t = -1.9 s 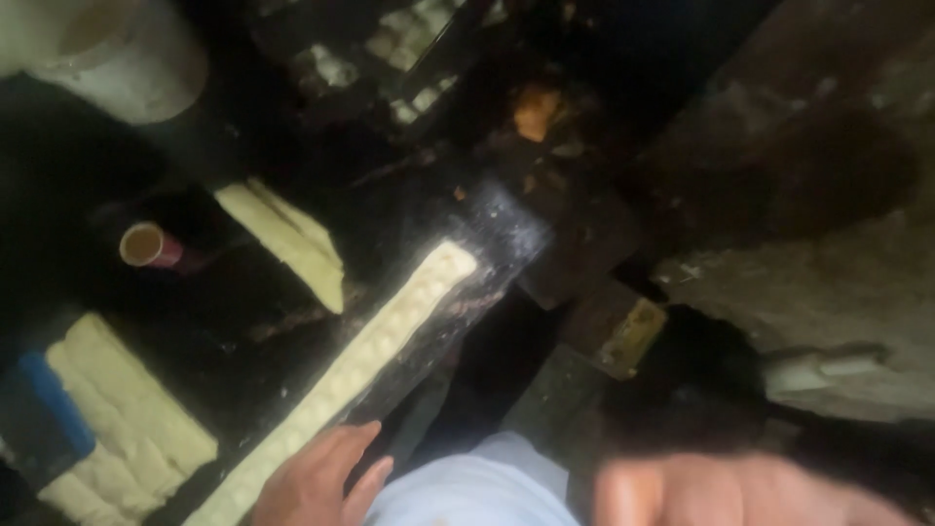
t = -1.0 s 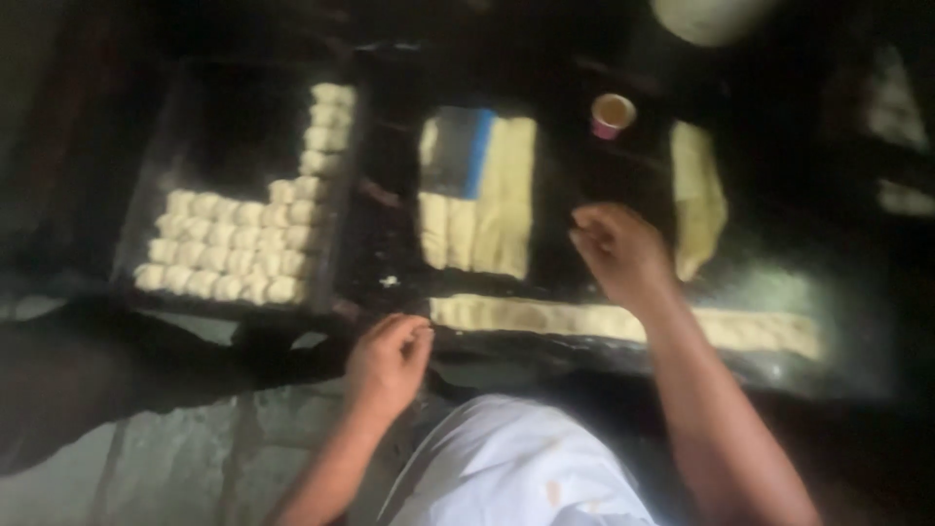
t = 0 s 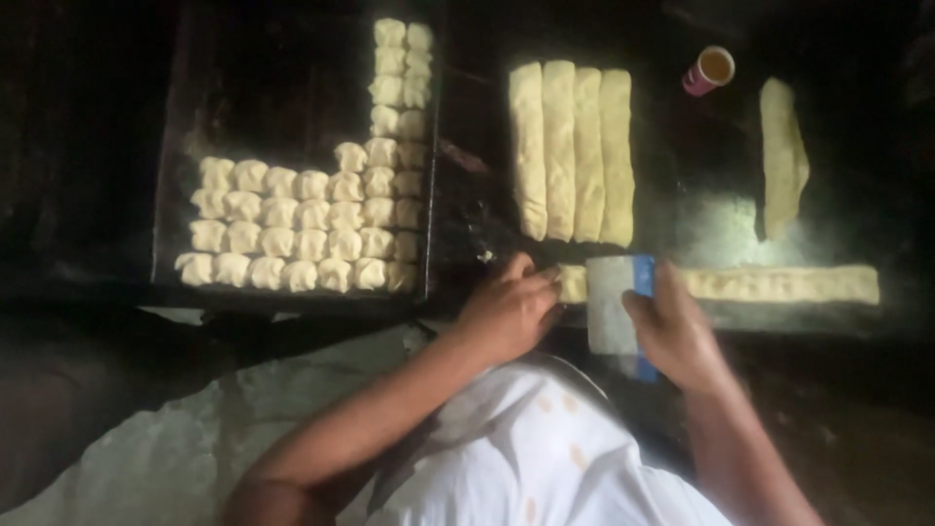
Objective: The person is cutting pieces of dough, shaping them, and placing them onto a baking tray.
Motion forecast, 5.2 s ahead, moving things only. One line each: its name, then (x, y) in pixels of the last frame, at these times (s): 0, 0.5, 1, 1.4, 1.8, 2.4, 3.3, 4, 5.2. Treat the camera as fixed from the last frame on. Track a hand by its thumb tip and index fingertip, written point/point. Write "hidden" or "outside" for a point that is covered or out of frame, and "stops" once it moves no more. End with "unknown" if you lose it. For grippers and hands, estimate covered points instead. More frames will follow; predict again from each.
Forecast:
dough scraper with blue handle: (621, 310) (672, 294) (781, 267) (836, 270) outside outside (603, 167) stops
small dough piece: hidden (568, 268) (568, 268) (568, 268) (568, 268) (568, 268) (638, 273) (639, 285) (684, 276)
left hand: (551, 309)/(552, 294) (542, 286)/(542, 275) (532, 262)/(525, 253) (532, 253)/(526, 242) (532, 256)/(525, 243) (522, 277)/(513, 263) (588, 285)/(580, 267) (628, 264)/(637, 262) (693, 279)/(691, 264)
right hand: (638, 286)/(658, 251) (653, 281)/(669, 245) (768, 256)/(784, 233) (836, 257)/(856, 232) outside outside (620, 280)/(630, 261) (634, 309)/(648, 276) (763, 280)/(758, 267)

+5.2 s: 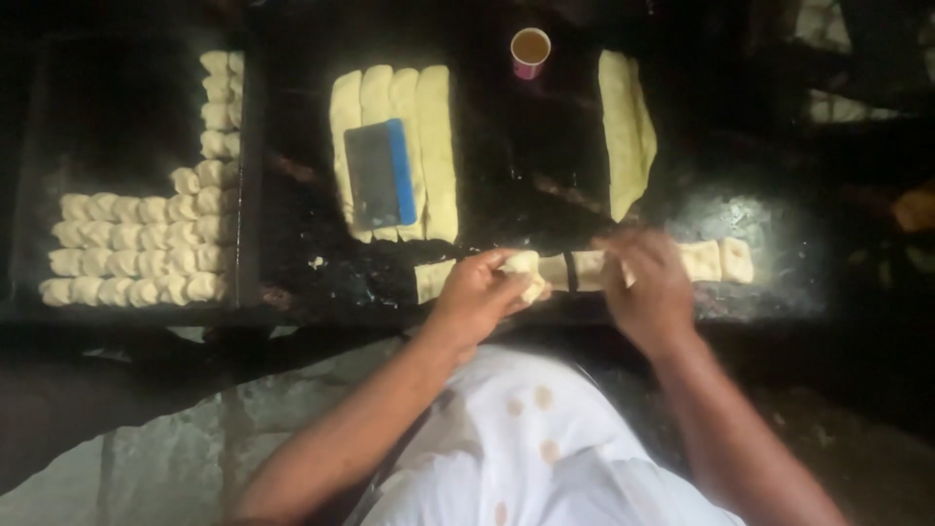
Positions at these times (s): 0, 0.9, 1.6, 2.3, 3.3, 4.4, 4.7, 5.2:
small dough piece: (524, 275) (518, 269) (478, 271) (432, 285) (145, 224) (130, 220) stops
small dough piece: (434, 281) (434, 281) (434, 281) hidden hidden (431, 307) (397, 335) (390, 321)
left hand: (532, 277)/(538, 260) (522, 274)/(522, 250) (494, 278)/(498, 264) (300, 299)/(296, 270) (157, 247)/(155, 223) (255, 228)/(251, 209) (425, 340)/(425, 314) (409, 313)/(415, 297)
right hand: (610, 261)/(598, 249) (632, 245)/(599, 235) (519, 301)/(516, 295) (458, 271)/(447, 261) (227, 199)/(211, 163) (473, 291)/(474, 273) (435, 334)/(433, 319) (435, 326)/(428, 311)

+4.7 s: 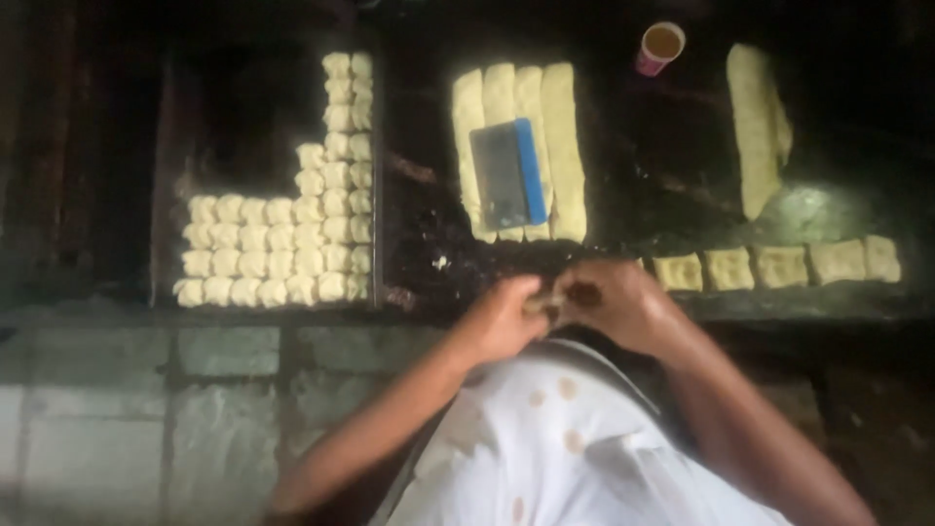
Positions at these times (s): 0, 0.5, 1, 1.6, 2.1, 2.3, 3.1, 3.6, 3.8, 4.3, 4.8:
small dough piece: (548, 302) (561, 285) (568, 278) (534, 276) (498, 299) (455, 245) (347, 142) (322, 136) (314, 133) stops
small dough piece: (593, 279) (593, 279) (593, 279) (593, 279) (593, 279) (593, 279) (593, 279) (593, 279) (599, 278) (570, 301) (531, 328)
left hand: (547, 316)/(547, 291) (548, 286)/(554, 271) (562, 284)/(571, 251) (534, 287)/(538, 260) (325, 288)/(299, 247) (287, 287)/(262, 250) (336, 135)/(343, 131) (350, 131)/(336, 112) (474, 238)/(474, 217) (573, 268)/(592, 271) (582, 289)/(568, 281)
right hand: (561, 311)/(557, 297) (565, 304)/(562, 287) (577, 267)/(581, 249) (548, 277)/(534, 242) (507, 295)/(511, 265) (461, 253)/(463, 224) (515, 173)/(507, 151) (700, 261)/(702, 238) (634, 283)/(641, 269) (580, 309)/(593, 278) (600, 270)/(595, 251)

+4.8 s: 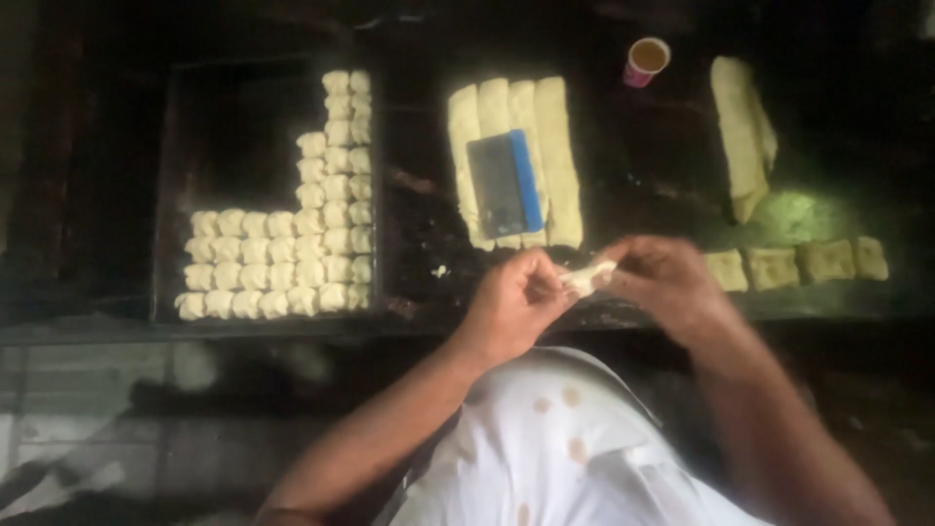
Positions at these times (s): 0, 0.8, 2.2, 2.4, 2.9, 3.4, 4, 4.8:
small dough piece: (587, 278) (545, 275) (532, 282) (526, 295) (508, 301) (473, 303) (320, 120) (316, 114)
left hand: (578, 293)/(564, 286) (543, 276)/(553, 262) (530, 296)/(542, 271) (535, 300)/(537, 286) (515, 305)/(506, 283) (371, 298)/(361, 265) (268, 329)/(263, 305) (309, 303)/(308, 283)
right hand: (594, 276)/(588, 258) (595, 306)/(598, 293) (556, 317)/(548, 295) (542, 338)/(551, 309) (526, 289)/(512, 268) (506, 297)/(507, 282) (346, 120)/(347, 100) (562, 126)/(566, 115)

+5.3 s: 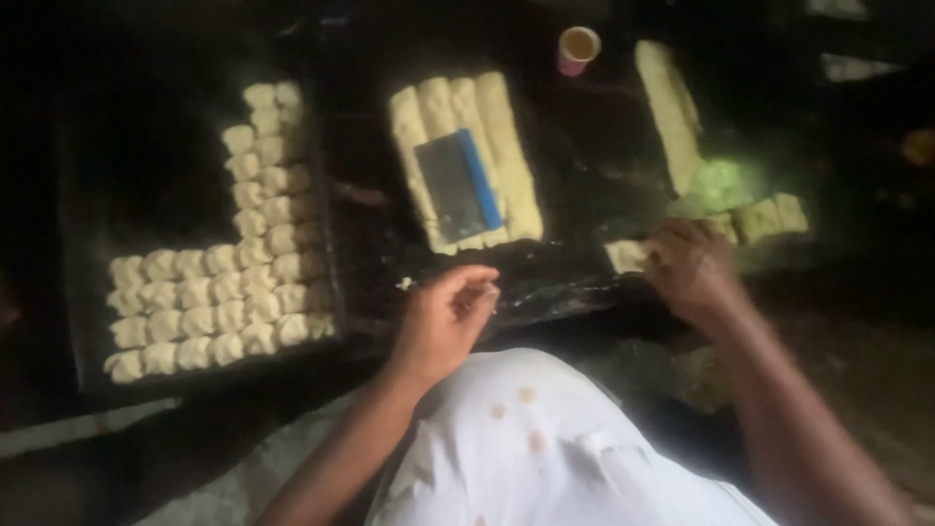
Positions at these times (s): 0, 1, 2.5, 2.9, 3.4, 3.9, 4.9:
small dough piece: (630, 256) (544, 274) (529, 270) (541, 294) (515, 276) (476, 283) (224, 142)
left hand: (492, 294)/(495, 273) (533, 286)/(539, 269) (538, 280)/(534, 271) (546, 292)/(550, 283) (511, 276)/(512, 259) (428, 281)/(406, 245) (203, 395)/(197, 378)
right hand: (643, 262)/(645, 246) (697, 119)/(694, 115) (545, 255)/(540, 243) (543, 265)/(547, 257) (532, 281)/(522, 267) (496, 263)/(493, 249) (277, 116)/(271, 102)

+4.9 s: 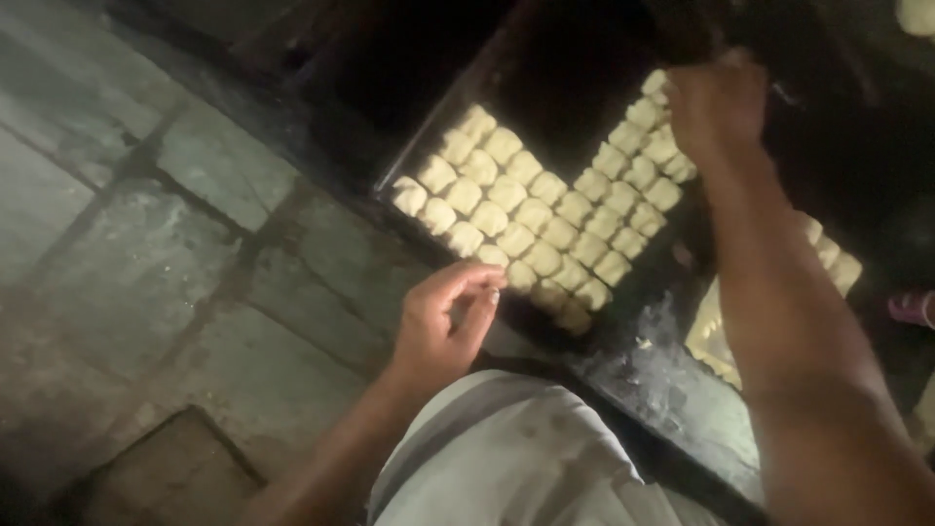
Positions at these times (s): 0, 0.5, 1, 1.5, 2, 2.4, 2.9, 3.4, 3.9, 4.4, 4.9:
small dough piece: (659, 86) (644, 53) stops
small dough piece: (859, 489) (859, 489) (859, 489) (736, 435) (687, 377) (715, 389) (716, 384) (717, 383) (664, 377) (599, 279) (512, 164)
left hand: (494, 292)/(499, 273) (525, 280)/(529, 265) (628, 327)/(642, 307) (750, 452)/(754, 421) (704, 377)/(719, 380) (744, 413)/(735, 408) (740, 411)/(747, 393) (722, 400)/(725, 378) (643, 330)/(655, 282) (443, 239)/(444, 203) (467, 185)/(479, 173)
right hand: (670, 87)/(678, 71) (711, 80)/(713, 75) (891, 458)/(885, 442) (773, 465)/(785, 441) (708, 420)/(741, 404) (742, 402)/(743, 390) (756, 420)/(774, 415) (761, 415)/(784, 395) (707, 387)/(713, 366) (616, 283)/(620, 265) (585, 177)/(567, 142)

